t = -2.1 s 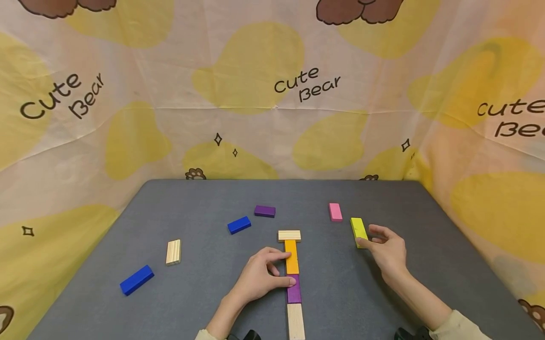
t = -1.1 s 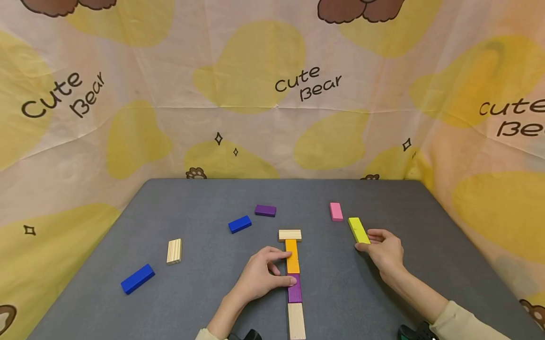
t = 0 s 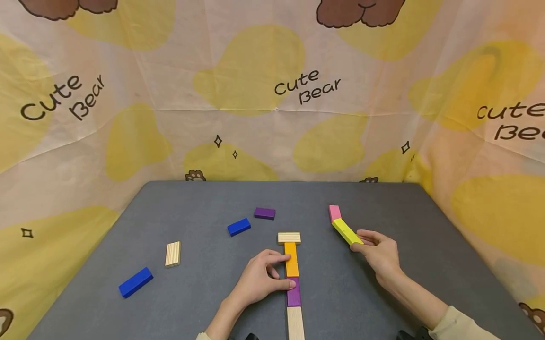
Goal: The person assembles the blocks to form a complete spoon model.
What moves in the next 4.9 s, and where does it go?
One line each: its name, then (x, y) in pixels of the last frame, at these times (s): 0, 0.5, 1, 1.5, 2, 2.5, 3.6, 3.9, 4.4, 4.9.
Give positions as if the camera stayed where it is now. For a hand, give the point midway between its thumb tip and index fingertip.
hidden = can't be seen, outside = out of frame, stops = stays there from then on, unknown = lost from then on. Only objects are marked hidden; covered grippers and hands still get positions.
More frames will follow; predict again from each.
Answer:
long yellow block: (347, 233) (322, 232) (295, 221) (289, 226) stops
right hand: (350, 240) (326, 237) (300, 225) (294, 226) (292, 227) (293, 226) (293, 225) (294, 223) (319, 211) (339, 213)

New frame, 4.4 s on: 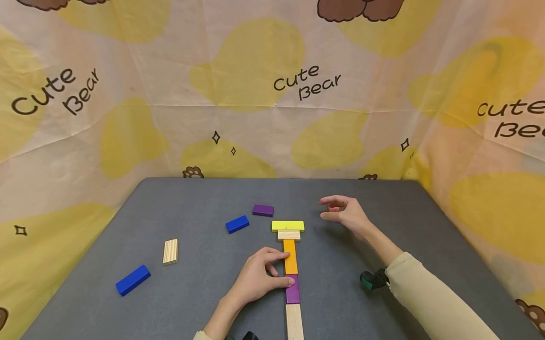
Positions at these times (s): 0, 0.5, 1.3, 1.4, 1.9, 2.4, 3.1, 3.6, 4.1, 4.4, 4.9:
pink block: (334, 210) (334, 210) (333, 213) (331, 212) (310, 210) (302, 211) stops
right hand: (318, 209) (338, 211) (333, 214) (331, 213) (309, 211) (301, 211) (302, 215) (304, 213) (299, 243) (290, 273) (285, 292)

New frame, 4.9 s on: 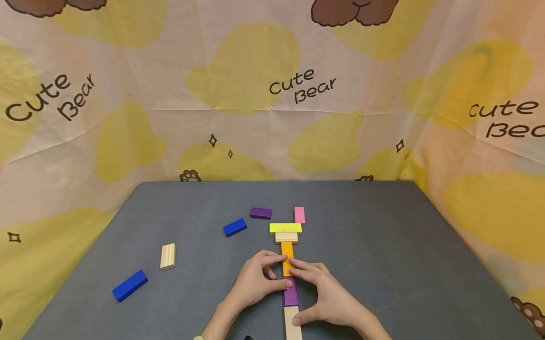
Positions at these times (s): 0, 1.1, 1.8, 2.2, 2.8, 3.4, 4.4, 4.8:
blue block: (130, 285) (130, 285) (130, 286) (132, 287) (136, 288) (133, 270) (251, 216) (262, 212)
left hand: (285, 270) (252, 259) (114, 278) unknown

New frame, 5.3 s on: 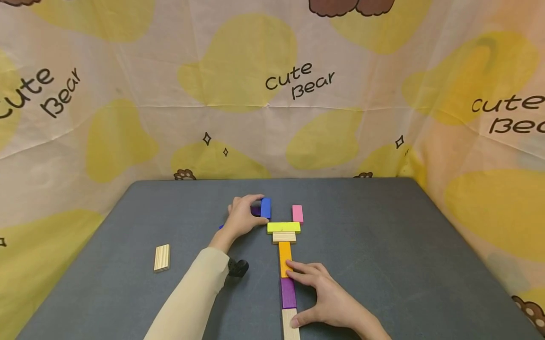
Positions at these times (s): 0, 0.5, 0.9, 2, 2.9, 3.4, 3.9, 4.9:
purple block: (256, 211) (256, 211) (256, 211) (256, 211) (256, 211) (256, 211) (243, 215) (238, 213)
left hand: (261, 208) (264, 208) (261, 211) (260, 215) (240, 218) (241, 219) (241, 217) (237, 213)

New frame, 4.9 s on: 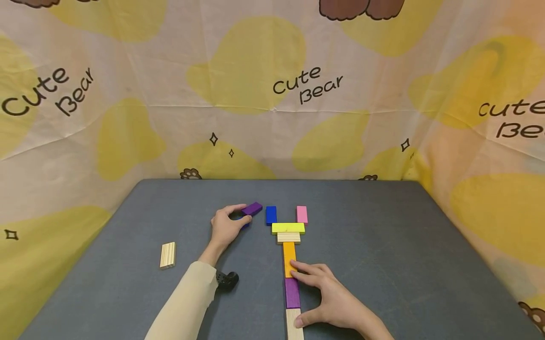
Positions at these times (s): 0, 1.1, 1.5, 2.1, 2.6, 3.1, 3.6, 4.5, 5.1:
purple block: (251, 209) (283, 212) (286, 215) stops
left hand: (244, 212) (274, 213) (275, 215) (277, 214) (279, 213) (278, 215) (279, 215) (257, 211) (238, 224)

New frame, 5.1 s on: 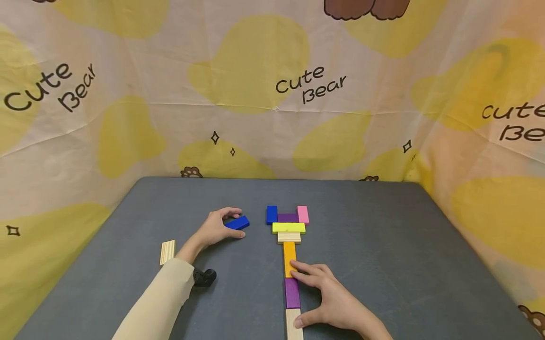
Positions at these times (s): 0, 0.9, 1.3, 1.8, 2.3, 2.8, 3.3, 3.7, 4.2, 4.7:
blue block: (238, 224) (238, 223) (238, 224) (237, 224) (237, 224) (238, 225) (246, 216) (281, 205) (284, 205) (287, 207)
left hand: (238, 223) (235, 224) (235, 224) (235, 224) (234, 224) (234, 225) (243, 217) (276, 206) (279, 204) (281, 206)

